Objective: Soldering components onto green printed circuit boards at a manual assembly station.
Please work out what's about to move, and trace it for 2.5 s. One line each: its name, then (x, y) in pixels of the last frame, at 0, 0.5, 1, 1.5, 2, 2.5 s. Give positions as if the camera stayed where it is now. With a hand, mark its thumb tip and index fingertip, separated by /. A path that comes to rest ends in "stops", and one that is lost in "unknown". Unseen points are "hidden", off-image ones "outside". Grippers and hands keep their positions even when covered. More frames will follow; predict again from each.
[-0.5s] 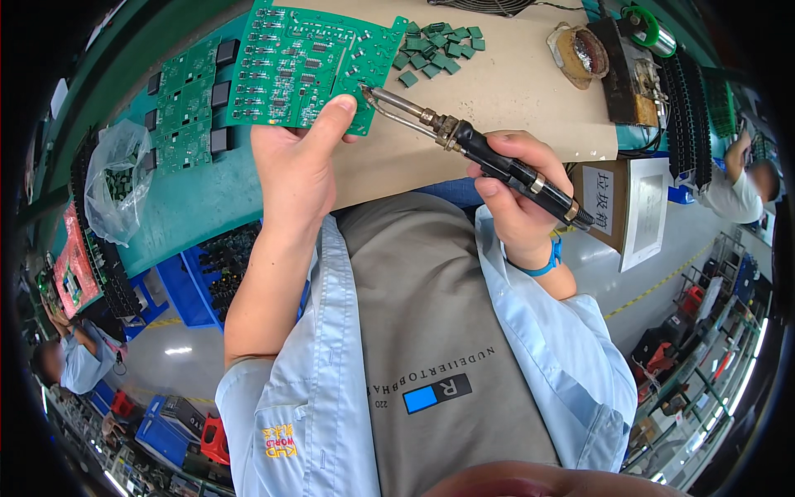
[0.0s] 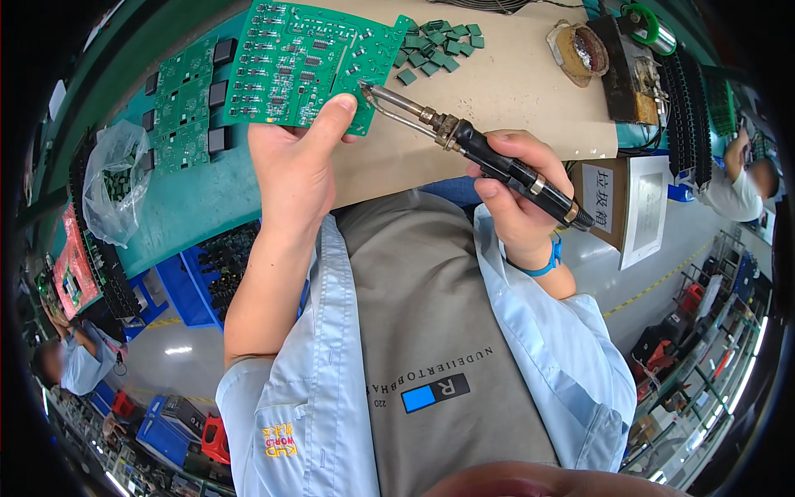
green circuit board with white relays: (314, 65) (300, 67) (336, 113) (359, 189) (352, 224) (337, 231)
black-handled soldering iron: (478, 149) (492, 150) (609, 132) (607, 105) hidden hidden
left hand: (344, 101)/(324, 71) (339, 102)/(309, 72) (348, 116)/(309, 112) (316, 164)/(305, 166) (334, 187)/(314, 184) (313, 194)/(287, 185)
right hand: (470, 185)/(488, 142) (485, 190)/(507, 145) (601, 147)/(614, 127) (601, 116)/(610, 95) unknown

